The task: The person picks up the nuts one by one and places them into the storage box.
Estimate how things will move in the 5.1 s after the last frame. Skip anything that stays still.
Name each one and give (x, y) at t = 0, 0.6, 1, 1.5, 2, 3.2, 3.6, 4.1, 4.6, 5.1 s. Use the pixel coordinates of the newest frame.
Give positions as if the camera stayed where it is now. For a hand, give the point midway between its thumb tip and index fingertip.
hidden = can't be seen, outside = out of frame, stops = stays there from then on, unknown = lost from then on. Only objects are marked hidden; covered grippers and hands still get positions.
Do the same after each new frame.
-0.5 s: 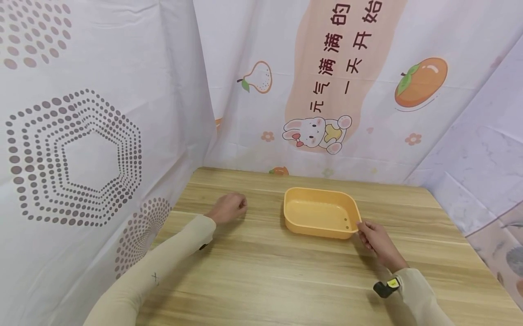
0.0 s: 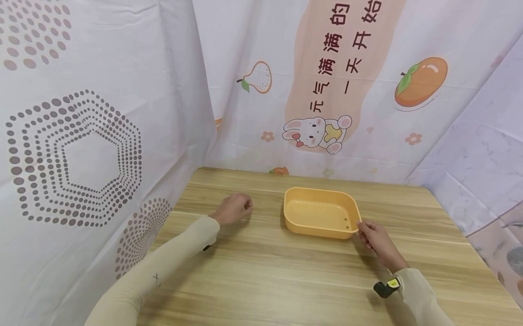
small metal nut: hidden (256, 212) (262, 212) (266, 211) (274, 212) (287, 213) (288, 213) (288, 214) (331, 219) (331, 219)
left hand: (248, 211) (255, 211) (261, 211) (265, 212) (272, 213) (285, 216) (286, 216) (286, 217) (286, 216) (277, 214)

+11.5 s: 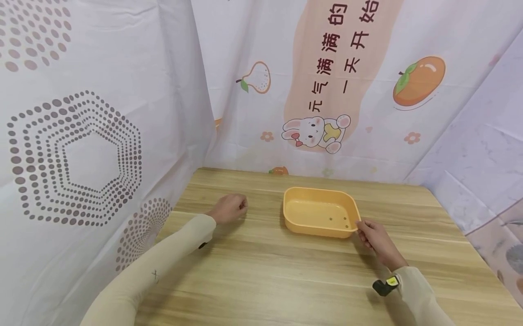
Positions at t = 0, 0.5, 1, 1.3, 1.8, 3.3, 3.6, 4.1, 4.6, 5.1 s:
small metal nut: hidden (250, 212) (255, 212) (259, 213) (265, 212) (284, 212) (286, 213) (287, 213) (332, 226) hidden
left hand: (243, 210) (249, 212) (254, 212) (258, 212) (264, 212) (283, 215) (285, 216) (285, 217) (284, 216) (271, 210)

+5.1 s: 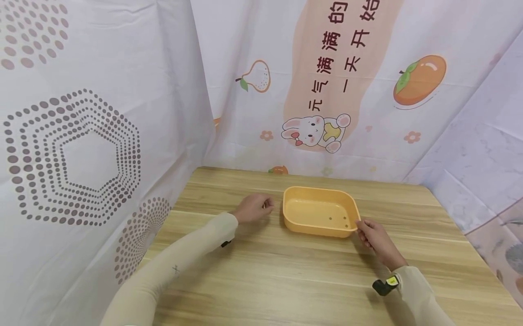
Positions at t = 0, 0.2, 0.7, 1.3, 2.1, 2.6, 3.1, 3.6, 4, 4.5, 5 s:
left hand: (271, 210) (264, 208) (247, 205) (229, 204) (233, 208) (235, 210) (235, 212) (234, 211) (233, 210) (235, 209) (240, 210)

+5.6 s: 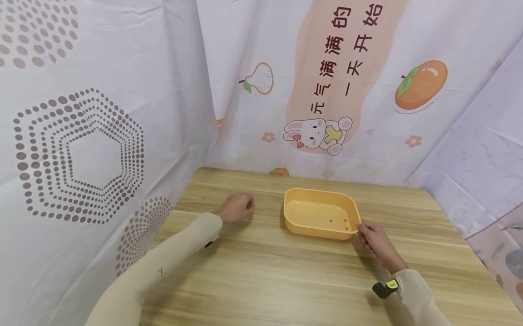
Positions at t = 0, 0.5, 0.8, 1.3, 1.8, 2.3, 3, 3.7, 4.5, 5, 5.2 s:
small metal nut: (253, 210) (260, 211) (264, 211) (273, 214) (277, 213) (283, 213) (288, 214) (288, 215) (337, 216) stops
left hand: (251, 211) (259, 212) (263, 212) (272, 215) (276, 214) (281, 215) (287, 218) (287, 219) (281, 217) (259, 210) (252, 208)

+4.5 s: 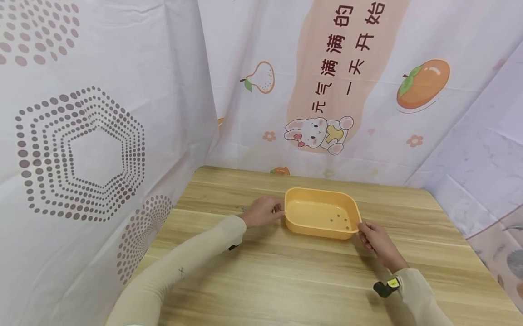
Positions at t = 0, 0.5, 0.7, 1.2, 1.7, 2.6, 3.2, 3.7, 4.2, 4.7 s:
left hand: (282, 216) (260, 209) (253, 207) (241, 210) (241, 212) stops

